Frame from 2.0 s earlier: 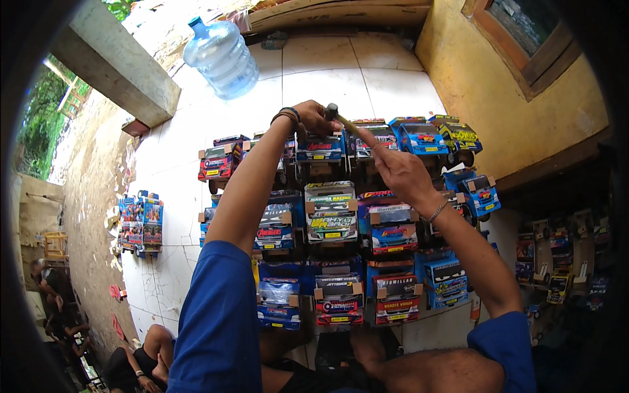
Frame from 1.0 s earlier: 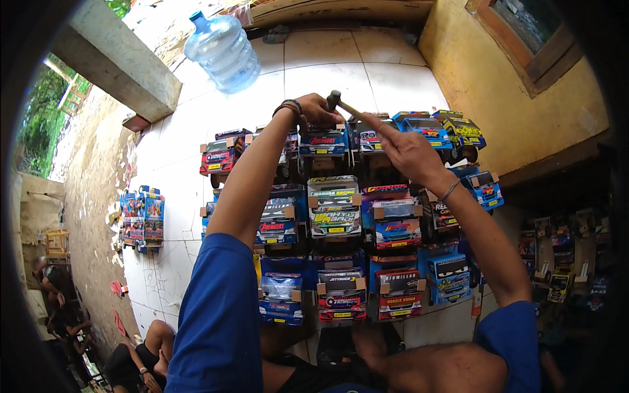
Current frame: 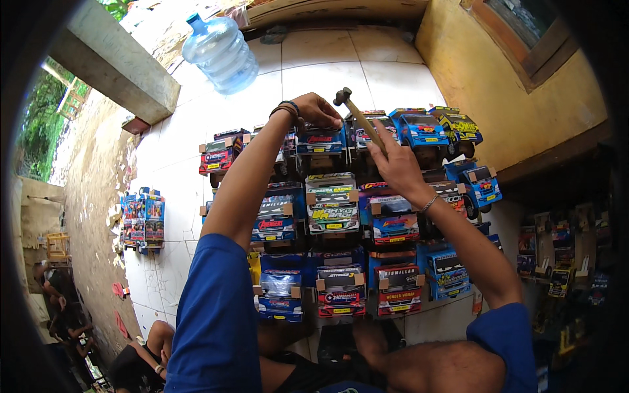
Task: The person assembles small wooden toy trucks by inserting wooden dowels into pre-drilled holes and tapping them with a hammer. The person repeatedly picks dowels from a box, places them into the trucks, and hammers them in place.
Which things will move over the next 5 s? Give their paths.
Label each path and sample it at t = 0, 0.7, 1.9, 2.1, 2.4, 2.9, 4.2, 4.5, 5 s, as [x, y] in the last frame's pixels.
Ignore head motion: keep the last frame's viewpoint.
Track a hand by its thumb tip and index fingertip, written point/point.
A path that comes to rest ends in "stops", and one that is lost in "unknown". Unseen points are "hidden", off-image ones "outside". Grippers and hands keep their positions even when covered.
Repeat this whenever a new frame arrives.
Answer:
wooden-handled hammer: [361, 119] [366, 121] [369, 122] [371, 125] [372, 127] [373, 129] [228, 371] [231, 362] [236, 354]
left hand: [339, 125]/[338, 119] [337, 130]/[338, 118] [339, 123]/[340, 118] [339, 124]/[338, 118] [339, 122]/[338, 118] [338, 120]/[339, 118] [277, 350]/[271, 348] [278, 333]/[276, 329] [272, 343]/[270, 339]
right hand: [370, 147]/[377, 120] [371, 146]/[380, 125] [374, 150]/[381, 132] [374, 152]/[380, 135] [374, 153]/[380, 137] [376, 157]/[382, 139] [259, 363]/[228, 371] [264, 360]/[234, 366] [272, 355]/[238, 361]

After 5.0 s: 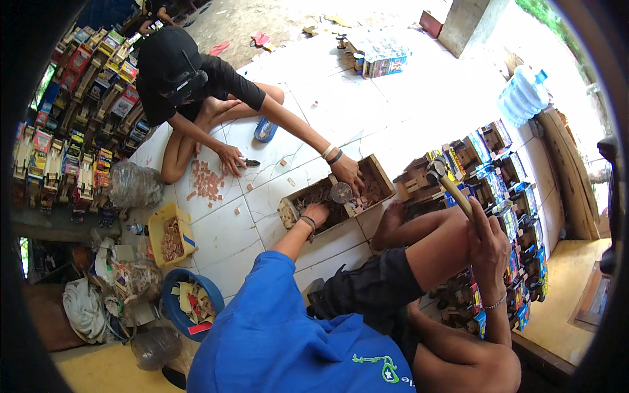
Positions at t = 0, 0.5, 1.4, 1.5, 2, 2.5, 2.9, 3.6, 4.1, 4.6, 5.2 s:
wooden-handled hammer: [455, 193] [446, 190] [474, 187] [501, 192] [558, 265] [550, 282] [547, 283] [544, 270] [546, 252] stops
left hand: [323, 213]/[324, 210] [323, 211]/[319, 208] [385, 186]/[386, 186] [437, 179]/[434, 177] [541, 214]/[537, 210] [541, 233]/[538, 228] [539, 242]/[535, 237] [539, 237]/[535, 235] [536, 235]/[533, 232] [532, 230]/[532, 230] [537, 235]/[534, 233]
right hand: [472, 224]/[473, 198] [466, 220]/[467, 194] [478, 221]/[489, 195] [494, 219]/[506, 199] [547, 271]/[548, 268] [541, 288]/[542, 287] [538, 289]/[537, 289] [537, 278]/[539, 277] [539, 265]/[546, 259] [536, 265]/[548, 255] [532, 266]/[547, 257]

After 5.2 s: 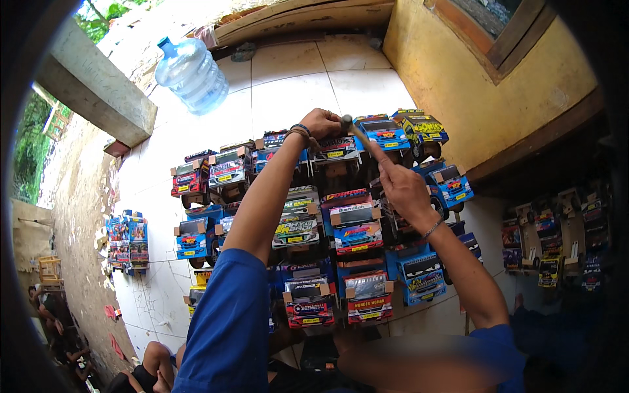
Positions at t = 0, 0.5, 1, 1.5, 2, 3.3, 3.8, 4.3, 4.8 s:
wooden-handled hammer: [364, 141] [362, 137] [339, 122] [236, 324] [241, 320] [383, 163] [388, 160] [373, 154] [351, 150]
left hand: [348, 127]/[344, 127] [345, 130]/[342, 129] [270, 160]/[275, 162] [236, 345]/[231, 338] [247, 334]/[241, 330] [308, 139]/[304, 131] [314, 132]/[307, 132] stops
right hand: [383, 170]/[378, 140] [382, 170]/[377, 140] [358, 166]/[356, 129] [277, 330]/[241, 321] [285, 335]/[246, 320] [387, 202]/[389, 175] [392, 194]/[393, 171] [379, 180]/[380, 160] [362, 171]/[361, 146]

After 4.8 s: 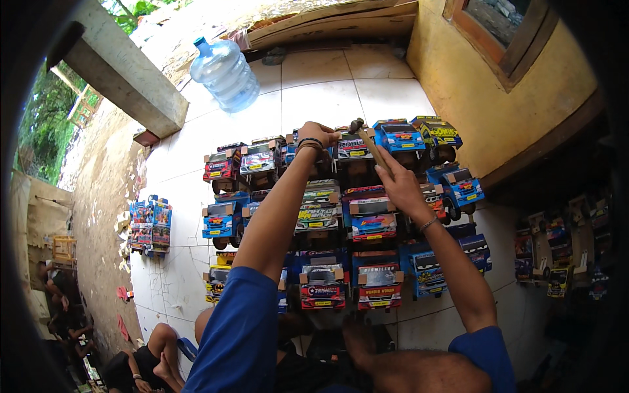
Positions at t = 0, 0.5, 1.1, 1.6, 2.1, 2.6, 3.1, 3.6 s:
wooden-handled hammer: [371, 148] [370, 148] [360, 143] [362, 145] [364, 144] [363, 150] [371, 137] [263, 223]
left hand: [339, 134]/[333, 134] [338, 135]/[334, 134] [338, 134]/[334, 132] [339, 134]/[333, 132] [340, 134]/[333, 132] [341, 133]/[334, 132] [292, 161]/[293, 154] [244, 372]/[244, 373]
right hand: [380, 168]/[381, 146] [379, 168]/[379, 144] [387, 168]/[371, 143] [400, 166]/[377, 142] [393, 165]/[378, 140] [384, 172]/[372, 145] [379, 155]/[375, 131] [290, 242]/[279, 216]

